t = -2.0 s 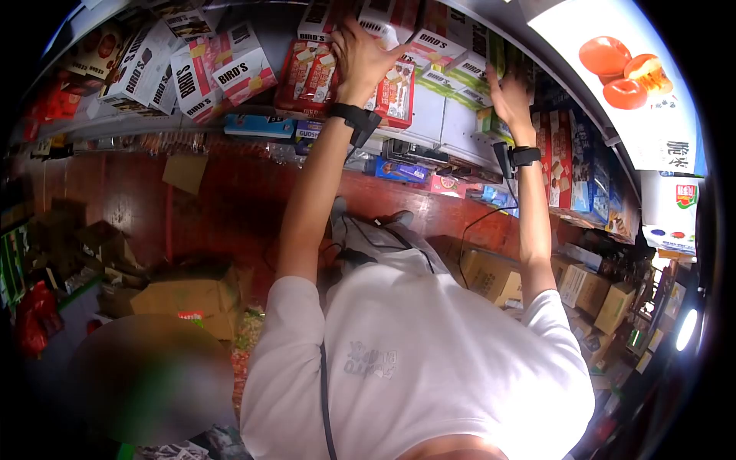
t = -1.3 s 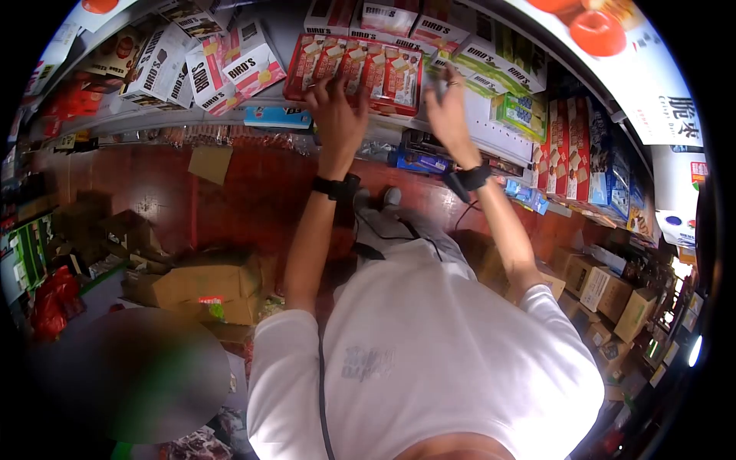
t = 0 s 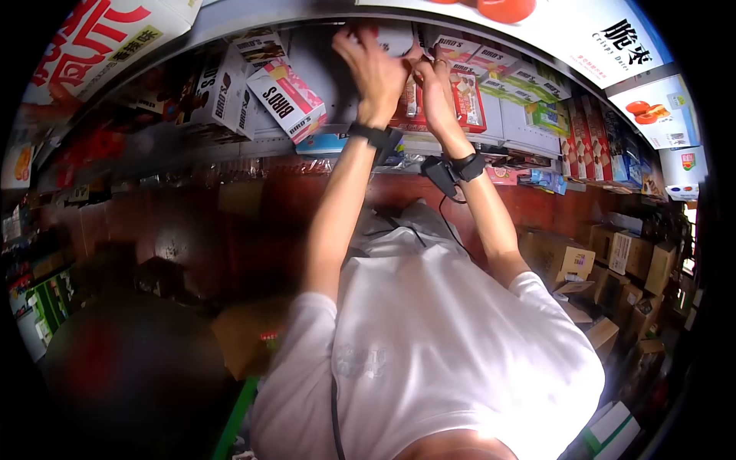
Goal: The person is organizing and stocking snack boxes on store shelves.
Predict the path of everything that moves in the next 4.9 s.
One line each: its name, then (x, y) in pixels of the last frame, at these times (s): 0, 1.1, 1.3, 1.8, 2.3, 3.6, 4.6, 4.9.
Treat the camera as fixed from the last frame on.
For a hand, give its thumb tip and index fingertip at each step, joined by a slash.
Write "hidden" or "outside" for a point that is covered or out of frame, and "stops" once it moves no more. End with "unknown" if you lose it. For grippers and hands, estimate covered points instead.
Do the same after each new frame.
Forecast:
pink and white BIRD'S box: (287, 100) (322, 90) (339, 63) (345, 39) (320, 36) (320, 36) (320, 36) hidden
brown and white BIRD'S box: (219, 90) (219, 90) (219, 90) (219, 90) (203, 87) (306, 33) (281, 41) hidden
brown and white BIRD'S box: (241, 110) (241, 110) (241, 110) (241, 110) (241, 110) (241, 110) (232, 124) (321, 62)
left hand: (409, 45)/(368, 26) (353, 108)/(307, 98) (346, 78)/(316, 72) (355, 44)/(322, 35) (211, 98)/(169, 104) (330, 41)/(269, 57) (253, 142)/(212, 153) (344, 94)/(289, 85)
right hand: (417, 58)/(420, 50) (342, 125)/(342, 121) (338, 100)/(354, 81) (364, 133)/(378, 95) (313, 116)/(323, 75) (329, 66)/(344, 34) (298, 80)/(309, 46) (367, 66)/(385, 35)

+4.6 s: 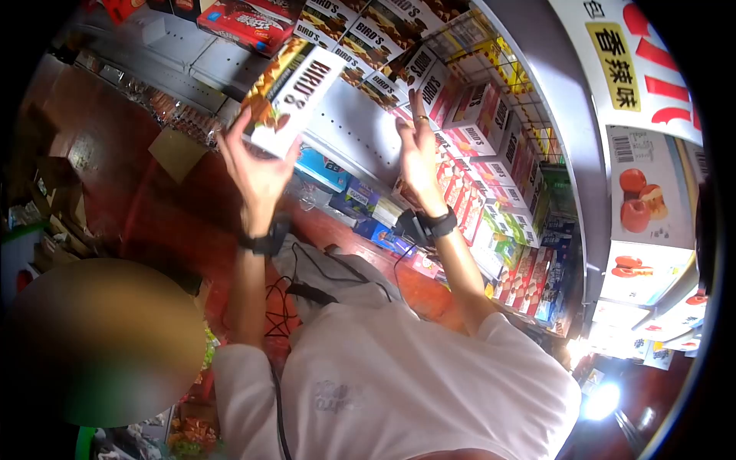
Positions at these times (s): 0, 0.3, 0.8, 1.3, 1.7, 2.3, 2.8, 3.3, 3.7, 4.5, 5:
brown and white BIRD'S box: (290, 95) (438, 128) (439, 103) (442, 98) hidden hidden hidden hidden hidden hidden hidden
brown and white BIRD'S box: hidden hidden hidden (422, 3) (424, 10) (475, 44) (485, 45) (455, 25) (390, 108) (423, 109) (441, 85)
left hand: (297, 135)/(247, 111) (428, 167)/(408, 126) (434, 128)/(435, 76) (450, 31)/outside (432, 39)/outside (451, 78)/(447, 27) (475, 93)/(455, 35) (460, 25)/outside (397, 154)/(379, 126) (421, 156)/(356, 131) (436, 130)/(390, 96)
right hand: (400, 119)/(423, 94) (469, 165)/(487, 146) (459, 202)/(495, 180) (437, 135)/(467, 108) (451, 32)/(440, 29) (482, 113)/(478, 76) (487, 106)/(483, 72) (456, 61)/(445, 38) (471, 63)/(459, 44) (454, 107)/(463, 78) (455, 117)/(461, 83)

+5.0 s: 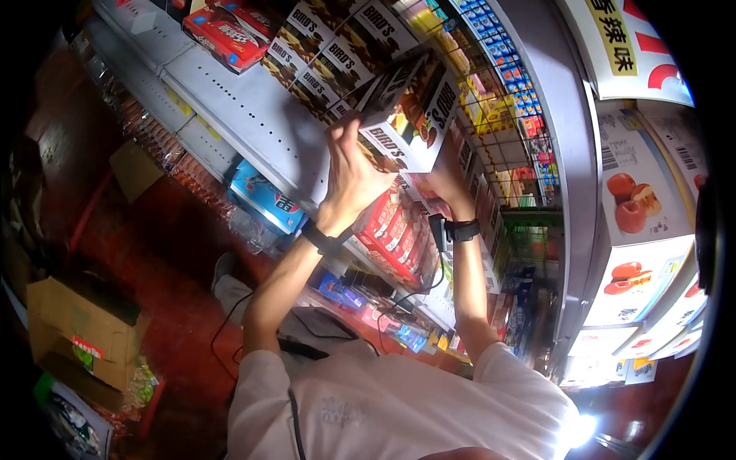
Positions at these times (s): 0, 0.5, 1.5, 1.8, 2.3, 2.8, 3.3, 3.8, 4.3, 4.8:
brown and white BIRD'S box: (408, 113) (377, 126) (384, 43) (378, 31) (378, 31) hidden hidden hidden hidden hidden
left hand: (398, 162)/(354, 116) (377, 163)/(330, 117) (385, 7)/outside (253, 16)/(210, 17) (263, 39)/(232, 37) unknown
right hand: (418, 154)/(428, 118) (421, 149)/(437, 117) (420, 124)/(437, 98) (416, 129)/(438, 107) (275, 198)/(303, 100) outside unknown

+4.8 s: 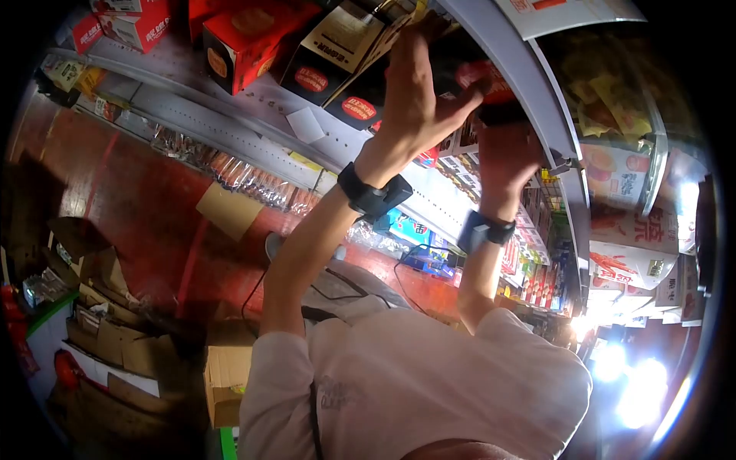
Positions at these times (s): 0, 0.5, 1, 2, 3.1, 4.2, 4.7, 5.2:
black and cream snack box with red logo: (477, 80) (445, 34) (436, 63) (483, 42) (501, 53) (407, 36) (351, 25) (343, 31)
left hand: (484, 89)/(443, 29) outside (400, 11)/outside (464, 102)/outside (488, 112)/(469, 21) (476, 55)/(368, 1) (433, 23)/(396, 10) (473, 45)/(350, 14)
right hand: (539, 120)/(520, 84) (426, 108)/(450, 87) (437, 179)/(490, 117) (511, 93)/(514, 69) (531, 105)/(529, 70) (415, 136)/(459, 84) (418, 98)/(462, 71) (385, 82)/(448, 64)

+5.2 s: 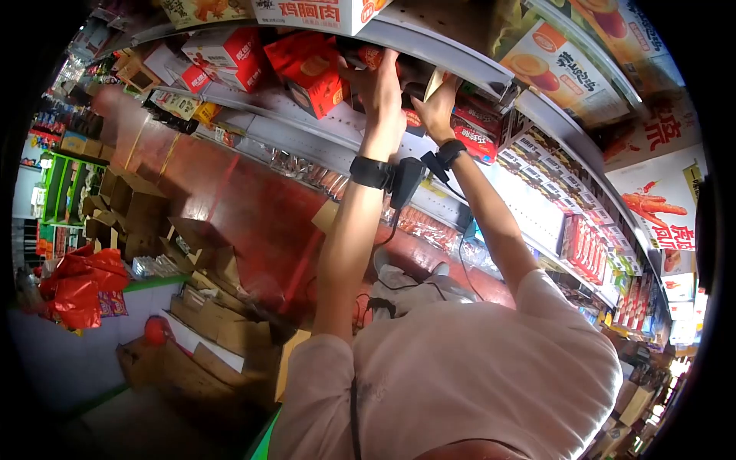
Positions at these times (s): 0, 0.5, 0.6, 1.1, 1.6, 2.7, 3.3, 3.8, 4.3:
black and cream snack box with red logo: (385, 60) (388, 61) (389, 62) (402, 75) (409, 87) (348, 85) (332, 96) (291, 135) (314, 137)
left hand: (395, 43)/(344, 54) (383, 35)/(339, 39) (384, 34)/(341, 35) (392, 45)/(349, 53) (402, 66)/(352, 66) (314, 74)/(312, 72) (276, 85)/(283, 80) (251, 176)/(243, 167) (271, 127)/(267, 78)
right hand: (409, 90)/(447, 62) (410, 89)/(442, 64) (411, 86)/(440, 63) (406, 94)/(433, 68) (414, 107)/(422, 92) (411, 80)/(420, 75) (419, 85)/(423, 82) (413, 105)/(441, 83) (375, 122)/(345, 128)

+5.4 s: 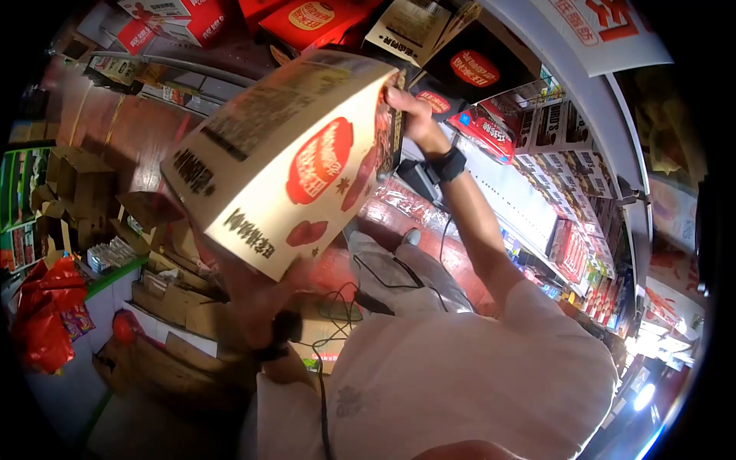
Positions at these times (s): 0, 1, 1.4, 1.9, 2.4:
black and cream snack box with red logo: (287, 161) (418, 29) (418, 29) (418, 29) hidden
left hand: (289, 258)/(217, 207) (436, 83)/(346, 30) outside (568, 445)/(571, 436) (565, 435)/(568, 426)
right hand: (381, 84)/(357, 79) (506, 170)/(531, 140) (489, 212)/(531, 173) (581, 328)/(609, 325) (582, 356)/(604, 357)

